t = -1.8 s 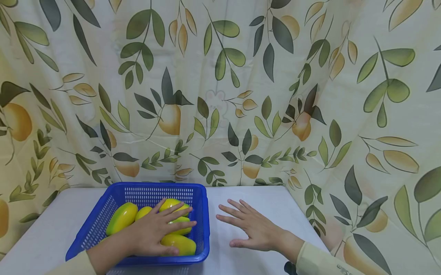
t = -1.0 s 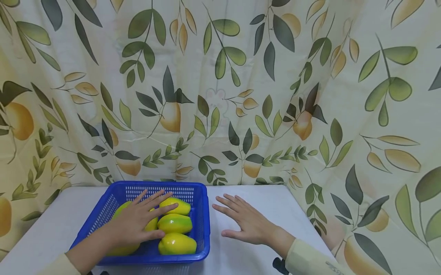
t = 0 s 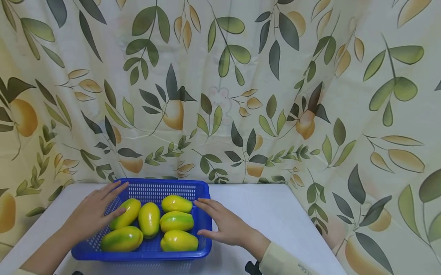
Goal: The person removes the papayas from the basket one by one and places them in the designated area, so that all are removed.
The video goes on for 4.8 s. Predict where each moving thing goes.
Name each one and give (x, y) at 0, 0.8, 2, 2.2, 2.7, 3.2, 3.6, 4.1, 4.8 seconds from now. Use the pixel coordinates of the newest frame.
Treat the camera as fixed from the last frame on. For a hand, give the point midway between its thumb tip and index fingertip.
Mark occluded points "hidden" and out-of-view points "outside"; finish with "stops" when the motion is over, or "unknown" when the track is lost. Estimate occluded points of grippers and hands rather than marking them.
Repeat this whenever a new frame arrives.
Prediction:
left hand: (136, 196) (112, 192) (107, 201) stops
right hand: (203, 216) (188, 224) (182, 233) (181, 235) (181, 237) (180, 238) (181, 239) (181, 237) (181, 234)

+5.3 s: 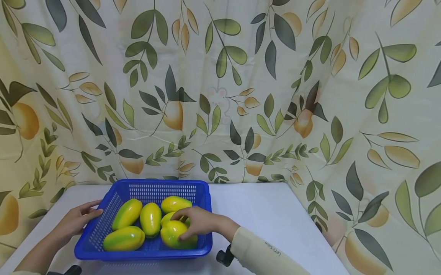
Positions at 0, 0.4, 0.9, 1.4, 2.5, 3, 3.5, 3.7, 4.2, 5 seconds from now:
yellow-green papaya: (178, 235) (180, 231) (184, 223) (187, 212) (207, 192) (218, 190) (225, 193) (226, 195) (229, 201) (229, 207)
right hand: (183, 230) (185, 224) (189, 214) (195, 201) (217, 182) (228, 180) (235, 184) (237, 186) (240, 192) (240, 197)

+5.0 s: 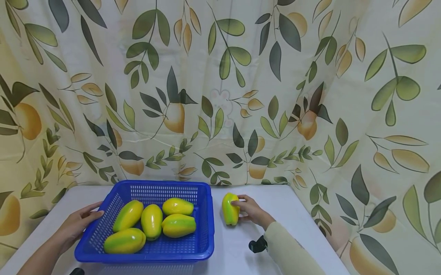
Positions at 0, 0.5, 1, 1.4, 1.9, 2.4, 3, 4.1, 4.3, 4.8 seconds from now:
right hand: (242, 200) (243, 200) (242, 201) (242, 201) (244, 199) (237, 183) (195, 200) (179, 218) (179, 220) (179, 224)

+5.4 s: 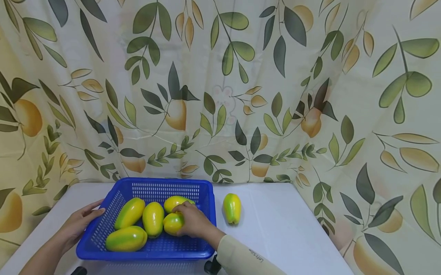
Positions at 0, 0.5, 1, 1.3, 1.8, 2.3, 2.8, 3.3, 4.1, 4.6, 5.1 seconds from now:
yellow-green papaya: (178, 224) (178, 224) (178, 224) (177, 224) (177, 224) (179, 224) (183, 219) (189, 212) (207, 198) (225, 196) (244, 196)
right hand: (182, 224) (182, 224) (182, 224) (181, 222) (182, 220) (186, 216) (191, 210) (198, 203) (216, 188) (236, 187) (255, 188)

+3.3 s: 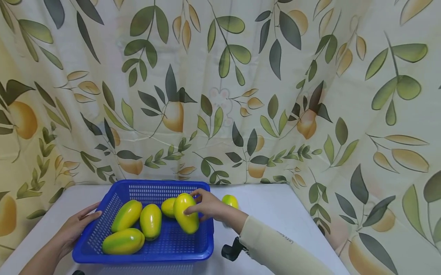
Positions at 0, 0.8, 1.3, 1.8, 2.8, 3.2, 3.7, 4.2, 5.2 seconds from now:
yellow-green papaya: (186, 213) (205, 199) (223, 197) (241, 197) (252, 210) stops
right hand: (195, 204) (214, 189) (233, 188) (252, 189) (264, 201) (265, 204) (264, 205) (265, 205) (251, 177)

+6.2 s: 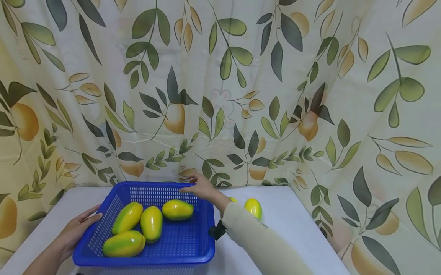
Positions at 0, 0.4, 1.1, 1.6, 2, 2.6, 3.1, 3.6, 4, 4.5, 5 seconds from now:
right hand: (191, 184) (182, 195) (181, 205) (182, 207) (182, 208) (182, 207) (182, 208) (181, 206) (182, 204) (184, 199) (187, 200)

